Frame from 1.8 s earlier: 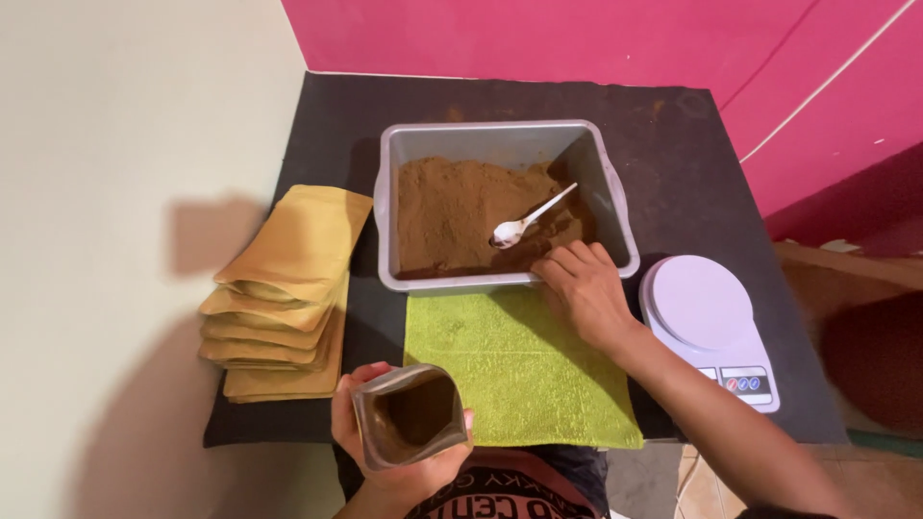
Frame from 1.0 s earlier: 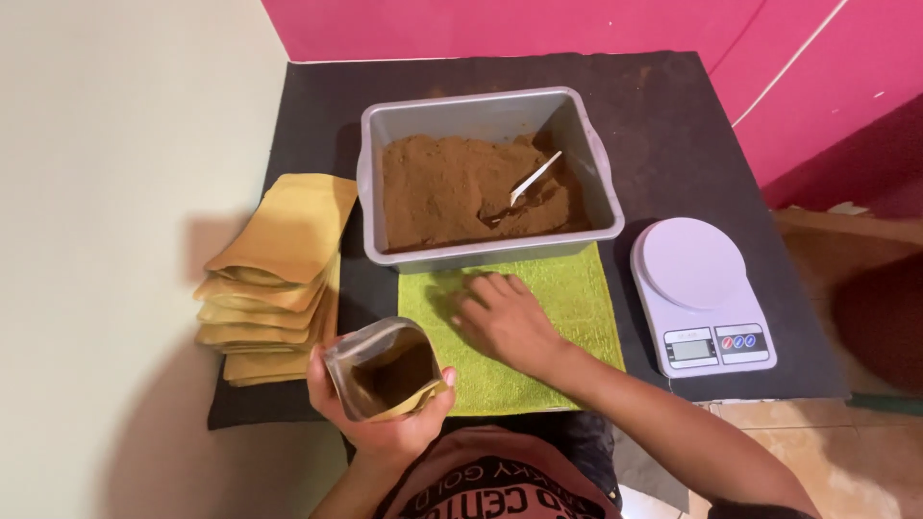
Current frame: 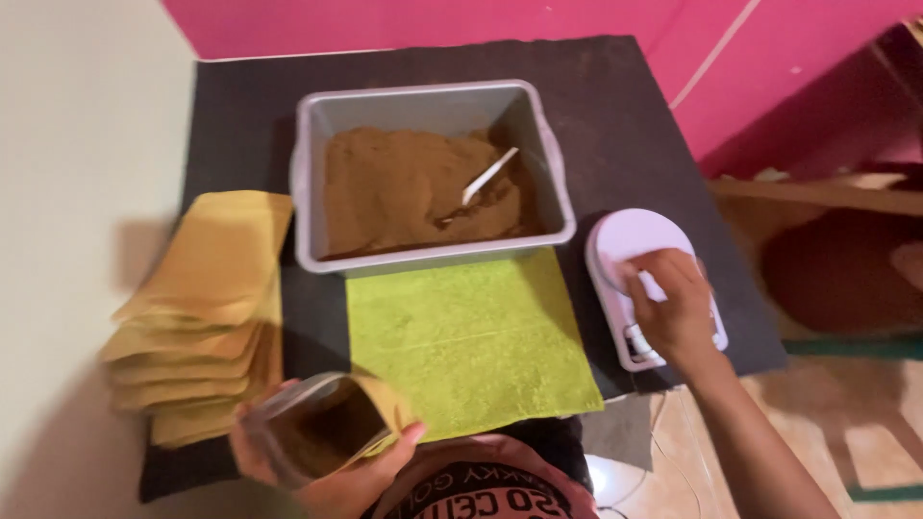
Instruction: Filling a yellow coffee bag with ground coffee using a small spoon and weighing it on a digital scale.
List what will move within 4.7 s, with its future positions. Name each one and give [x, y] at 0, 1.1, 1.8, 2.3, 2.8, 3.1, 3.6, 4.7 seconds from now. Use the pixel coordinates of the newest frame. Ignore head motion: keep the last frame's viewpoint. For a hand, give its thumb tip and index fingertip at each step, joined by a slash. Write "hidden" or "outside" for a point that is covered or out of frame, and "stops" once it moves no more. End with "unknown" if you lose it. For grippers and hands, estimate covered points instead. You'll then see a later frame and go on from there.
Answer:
open yellow coffee bag: [329, 428] hidden [347, 429] [357, 433] [345, 428] [347, 409] [353, 387] [493, 286]
white digital scale: [652, 288] [651, 291] [616, 359] [493, 365] stops
right hand: [623, 272]/[626, 268] [619, 275]/[671, 204] [585, 342]/[580, 258] [440, 360]/[468, 274] [488, 352]/[484, 327] [420, 433]/[412, 407] [421, 389]/[423, 394] [529, 309]/[535, 316]

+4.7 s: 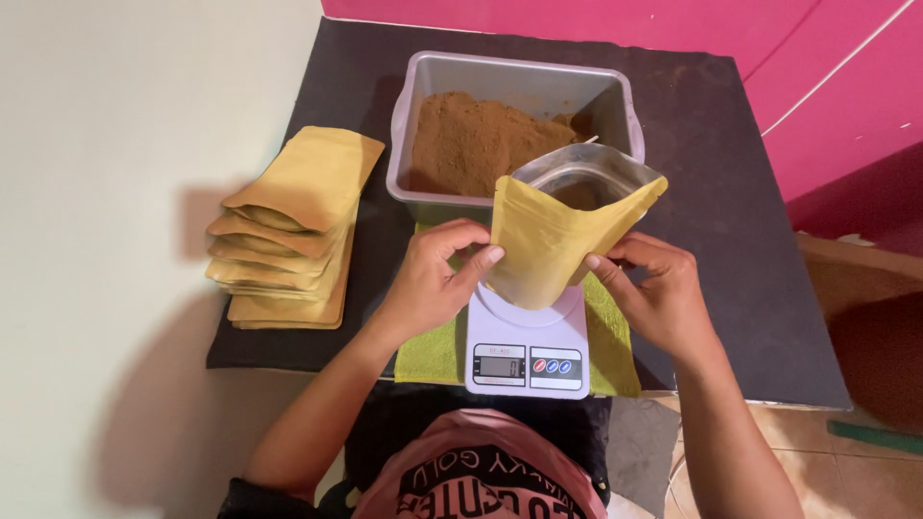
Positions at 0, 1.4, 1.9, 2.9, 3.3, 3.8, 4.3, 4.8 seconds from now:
open yellow coffee bag: [562, 231] [557, 245] [557, 245] [348, 211] [405, 259] [418, 268] [433, 242] [433, 223]
small white spoon: [590, 140] [590, 140] [590, 140] [590, 140] [590, 140] [545, 181] [546, 183] [540, 169]
left hand: [499, 250]/[500, 255] [383, 303]/[385, 309] [528, 327]/[440, 229] [423, 282]/[370, 217] [424, 303]/[369, 209] [432, 323]/[372, 242] [421, 308]/[386, 223] [412, 297]/[382, 204]
right hand: [589, 262]/[593, 270] [728, 211]/[734, 200] [630, 208]/[624, 207] [410, 262]/[414, 257] [563, 143]/[566, 148] [557, 159]/[564, 168] [559, 166]/[561, 172] [573, 161]/[563, 159]

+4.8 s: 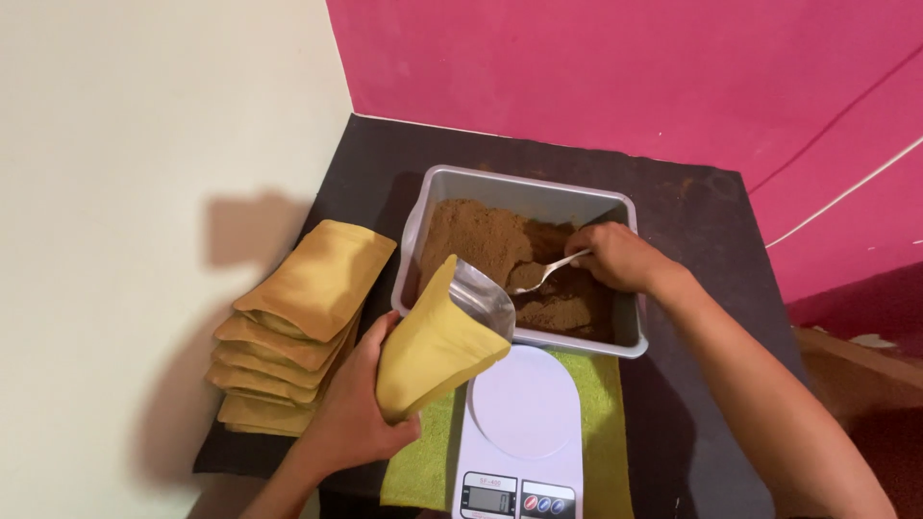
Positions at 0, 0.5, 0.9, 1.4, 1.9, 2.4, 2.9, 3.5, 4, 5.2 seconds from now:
open yellow coffee bag: [440, 340] [450, 332] [449, 333] [453, 334] [457, 333] [447, 333] [446, 328] [450, 326] [449, 327] [411, 326]
small white spoon: [551, 268] [578, 249] [559, 266] [568, 254] [562, 251] [488, 274] [544, 244] [571, 238] [575, 240] [558, 292]
left hand: [414, 418]/[389, 319] [419, 412]/[394, 317] [416, 411]/[395, 317] [418, 411]/[395, 316] [426, 415]/[399, 320] [428, 408]/[387, 321] [426, 405]/[387, 317] [426, 403]/[393, 315] [427, 403]/[392, 315] [464, 398]/[414, 333]
right hand: [584, 265]/[574, 261] [610, 240]/[598, 241] [580, 271]/[565, 258] [599, 255]/[582, 231] [602, 251]/[582, 240] [549, 269]/[527, 263] [574, 249]/[566, 240] [605, 248]/[597, 229] [613, 248]/[602, 234] [560, 280]/[563, 272]

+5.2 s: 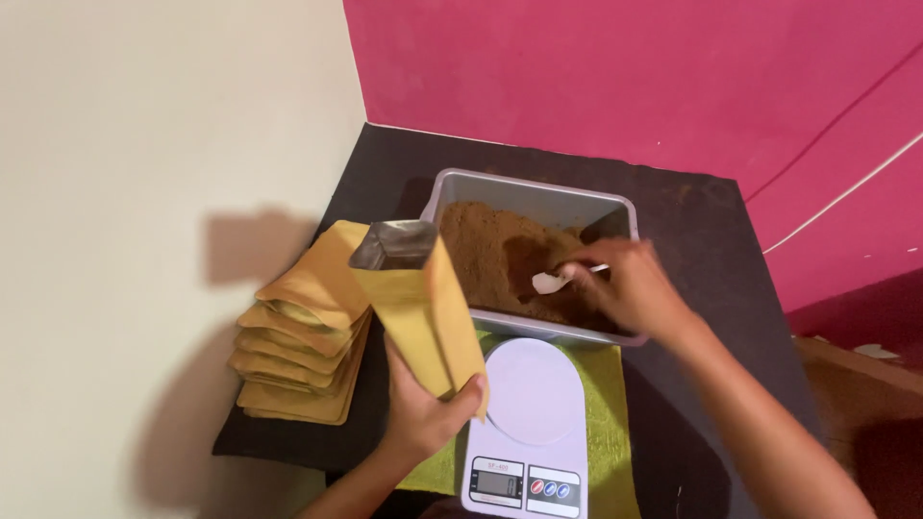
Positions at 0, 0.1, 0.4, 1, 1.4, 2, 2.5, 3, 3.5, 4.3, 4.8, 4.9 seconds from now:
open yellow coffee bag: [423, 310] [435, 303] [524, 279] [568, 329] [586, 341] [582, 355] stops
small white spoon: [562, 278] [619, 287] stops
left hand: [472, 383]/[425, 320] [486, 370]/[422, 306] [571, 339]/[470, 277] [503, 358]/[508, 358] [520, 362]/[521, 366] [450, 373]/[457, 365] [416, 386]/[422, 381] [419, 380]/[419, 384] [418, 383]/[409, 402] [426, 387]/[432, 357] [423, 391]/[416, 357] [422, 392]/[413, 358]
right hand: [564, 272]/[567, 265] [550, 321]/[546, 290] [541, 344]/[553, 334] [607, 351]/[604, 356] [607, 360]/[607, 369] [696, 416]/[697, 401] [744, 415]/[729, 438] [723, 412]/[735, 433] [740, 419]/[754, 413] [665, 425]/[676, 420] stops

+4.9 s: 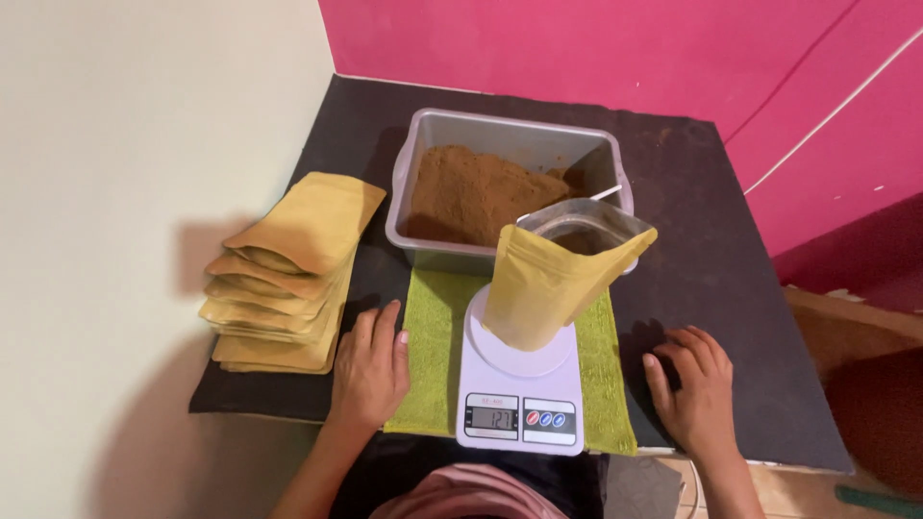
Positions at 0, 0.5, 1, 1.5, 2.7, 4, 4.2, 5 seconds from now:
left hand: [404, 339]/[394, 305] [400, 335]/[388, 306] [396, 350]/[387, 322] [398, 352]/[388, 337] [419, 339]/[410, 309] [415, 340]/[410, 315] [416, 340]/[406, 308] [415, 341]/[406, 306]
right hand: [646, 363]/[657, 353] [647, 367]/[667, 339] [659, 373]/[687, 348] [644, 384]/[654, 374] [611, 367]/[619, 349] [622, 365]/[638, 344] [614, 373]/[623, 353] [620, 368]/[632, 342]

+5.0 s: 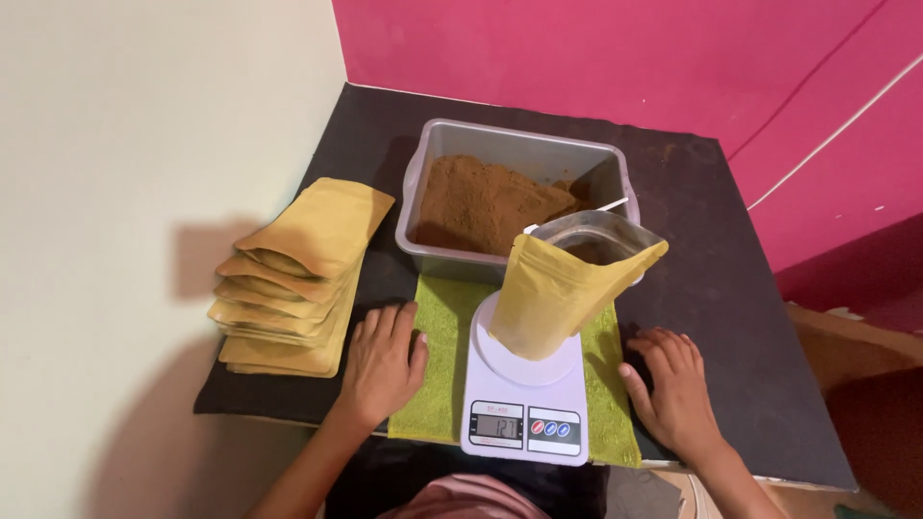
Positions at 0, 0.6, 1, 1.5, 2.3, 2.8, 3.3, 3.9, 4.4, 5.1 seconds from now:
left hand: [422, 339]/[413, 305] [422, 339]/[414, 327] [424, 340]/[414, 327] [422, 339]/[415, 332] [422, 338]/[416, 323] [425, 335]/[416, 328] [426, 334]/[415, 325] [424, 335]/[414, 320] [424, 341]/[415, 332] [427, 342]/[417, 339]

